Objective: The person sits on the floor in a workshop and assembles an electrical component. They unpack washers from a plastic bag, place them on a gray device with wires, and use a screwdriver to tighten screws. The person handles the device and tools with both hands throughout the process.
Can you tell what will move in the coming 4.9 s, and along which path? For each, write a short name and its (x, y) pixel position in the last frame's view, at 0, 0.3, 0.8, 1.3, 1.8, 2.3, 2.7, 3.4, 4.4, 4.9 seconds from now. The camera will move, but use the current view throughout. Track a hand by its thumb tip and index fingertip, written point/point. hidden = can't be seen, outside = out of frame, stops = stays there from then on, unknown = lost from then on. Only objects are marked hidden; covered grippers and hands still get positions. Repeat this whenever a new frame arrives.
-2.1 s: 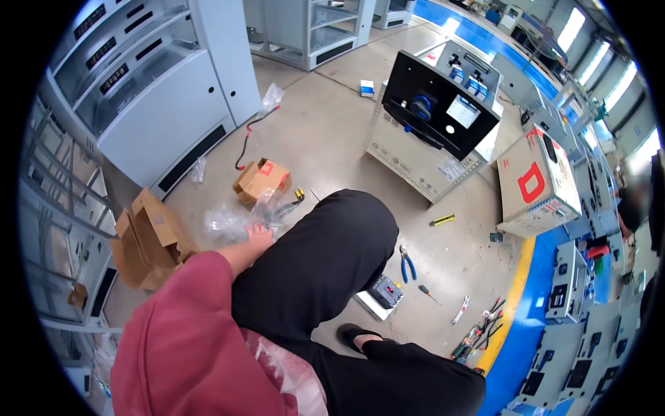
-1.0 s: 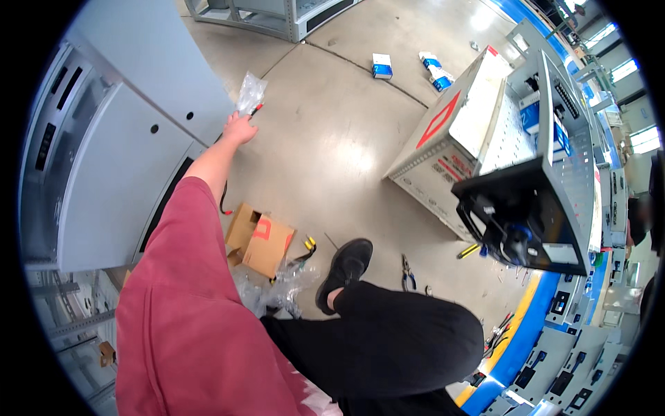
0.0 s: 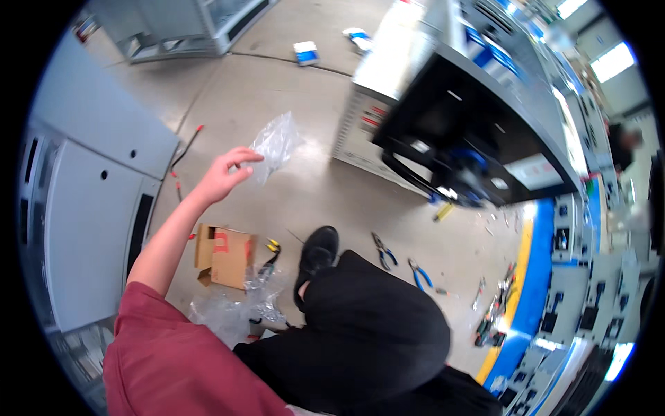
clear plastic bag of washers: (274, 147) (390, 230) (427, 278) (418, 275) (421, 278) (418, 269) (420, 265) (411, 268) (449, 294) (484, 316)
handful of metal washers: hidden hidden hidden hidden hidden hidden hidden hidden (474, 311) (479, 333)
left hand: (249, 171)/(259, 161) (369, 248)/(379, 233) (393, 312)/(405, 295) (389, 310)/(394, 293) (402, 293)/(400, 286) (399, 285)/(395, 275) (395, 278)/(391, 270) (397, 275)/(393, 271) (477, 288)/(492, 292) (493, 315)/(505, 325)
right hand: (398, 333)/(395, 334) (445, 334)/(438, 333) (440, 295)/(440, 291) (423, 282)/(421, 276) (420, 278)/(419, 274) (417, 266)/(423, 262) (417, 261)/(429, 256) (415, 261)/(411, 262) (508, 314)/(498, 297) (523, 350)/(524, 327)

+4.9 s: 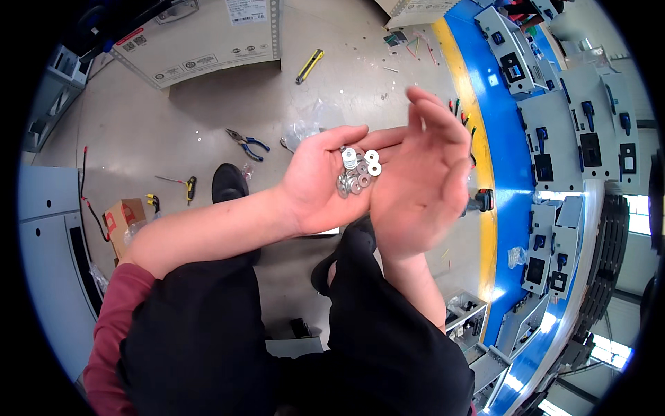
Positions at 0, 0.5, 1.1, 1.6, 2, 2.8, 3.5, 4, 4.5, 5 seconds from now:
handful of metal washers: (356, 171) (345, 187) (339, 188) (342, 187) (338, 188) (339, 204) (345, 204) (321, 226) (305, 185) (305, 191)
small metal washer: hidden hidden hidden hidden (360, 199) (356, 186) (391, 178) (404, 177) hidden hidden
left hand: (366, 125)/(410, 135) (356, 140)/(412, 158) (352, 144)/(409, 166) (352, 142)/(414, 162) (349, 146)/(408, 163) (353, 161)/(394, 186) (355, 164)/(399, 189) (339, 218)/(324, 229) (323, 152)/(300, 163) (323, 164)/(307, 175)
right hand: (474, 167)/(435, 104) (381, 216)/(380, 187) (383, 212)/(385, 193) (450, 211)/(449, 204) (371, 203)/(372, 187) (359, 198)/(358, 175) (391, 183)/(382, 173) (416, 177)/(404, 184) (350, 184)/(347, 194) (321, 205)/(314, 218)

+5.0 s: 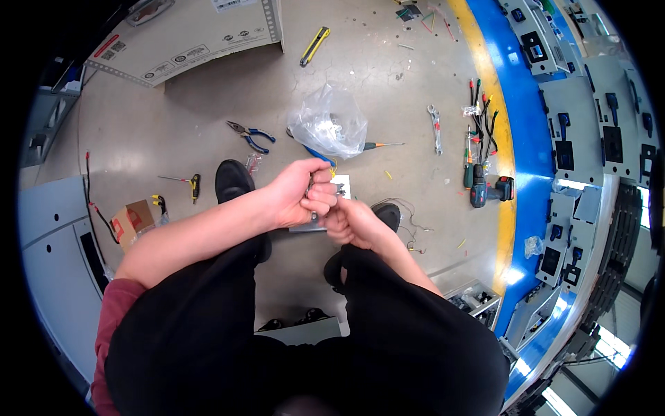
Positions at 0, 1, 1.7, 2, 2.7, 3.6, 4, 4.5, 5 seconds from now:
clear plastic bag of washers: (328, 123) (328, 123) (308, 106) (202, 87) hidden hidden (167, 106) stops
left hand: (330, 162)/(312, 177) (349, 109)/(345, 118) (290, 131)/(294, 125) (193, 109)/(191, 96) (225, 251)/(220, 250) (331, 288)/(331, 282) (297, 297)/(296, 289) (263, 193)/(261, 193) (305, 209)/(307, 196)
right hand: (330, 205)/(322, 220) (336, 220)/(344, 238) (346, 228)/(352, 239) (347, 226)/(351, 236) (360, 215)/(365, 228) (388, 221)/(387, 229) (378, 213)/(379, 219) (339, 196)/(353, 210) (341, 210)/(346, 212)

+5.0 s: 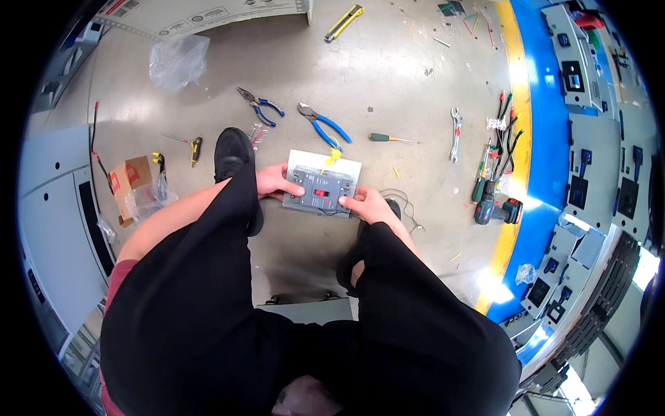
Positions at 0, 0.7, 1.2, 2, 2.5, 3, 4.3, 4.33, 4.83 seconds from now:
gray circuit breaker on metal plate: (321, 188) (320, 191) (318, 203) (317, 201) (324, 198) (323, 202) stops
left hand: (303, 191)/(309, 176) (294, 204)/(309, 166) (291, 216)/(304, 185) (290, 212)/(291, 186) (296, 211)/(303, 181) (300, 211)/(307, 182) (299, 208)/(315, 169) (298, 209)/(313, 170) (294, 210)/(305, 180)
right hand: (340, 198)/(346, 200) (338, 215)/(352, 197) (388, 205)/(379, 191) (375, 174)/(361, 167) (318, 178)/(318, 176) (320, 178)/(321, 179) (340, 166)/(333, 165) (347, 165)/(339, 163) (350, 183)/(345, 179)

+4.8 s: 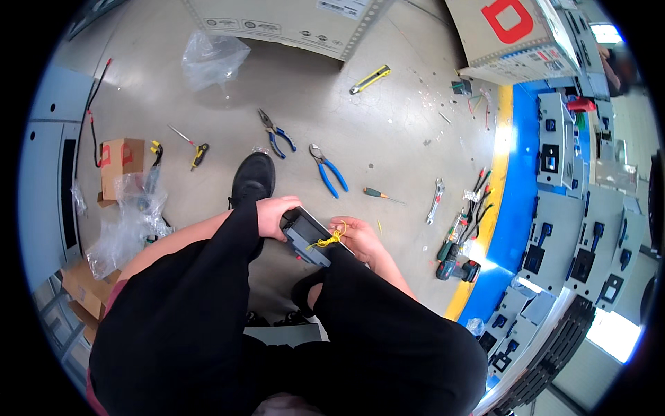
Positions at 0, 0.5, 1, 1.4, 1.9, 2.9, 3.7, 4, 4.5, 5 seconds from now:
left hand: (285, 240)/(302, 215) (282, 240)/(298, 215) (279, 236)/(296, 212) (280, 236)/(295, 213) (280, 236)/(293, 210) (280, 237)/(293, 211) (282, 237)/(296, 208) (282, 237)/(297, 206) (282, 237)/(296, 203) (286, 233)/(303, 203)
right hand: (339, 226)/(333, 221) (329, 222)/(331, 213) (335, 199)/(337, 188) (333, 201)/(336, 197) (299, 212)/(299, 211) (300, 214)/(297, 214) (303, 213)/(298, 208) (301, 211)/(296, 212) (299, 205)/(295, 216) (307, 204)/(297, 210)

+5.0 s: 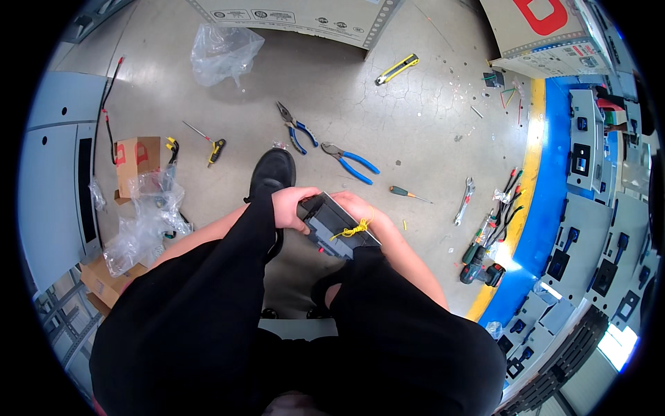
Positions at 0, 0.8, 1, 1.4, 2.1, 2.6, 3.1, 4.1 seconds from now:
gray circuit breaker on metal plate: (336, 228) (352, 209) (352, 206) (352, 208) (351, 207) (352, 212) (351, 219) (345, 220)
left hand: (305, 234)/(323, 201) (333, 212)/(347, 183) (337, 205)/(342, 180) (332, 200)/(343, 183) (333, 209)/(344, 182) (333, 212)/(349, 187) (335, 193)/(346, 192) (331, 199)/(341, 198)
right hand: (328, 202)/(319, 207) (392, 190)/(378, 197) (395, 187)/(384, 195) (395, 187)/(383, 194) (397, 205)/(403, 198) (355, 241)/(378, 211) (348, 245)/(376, 222) (352, 245)/(375, 219)

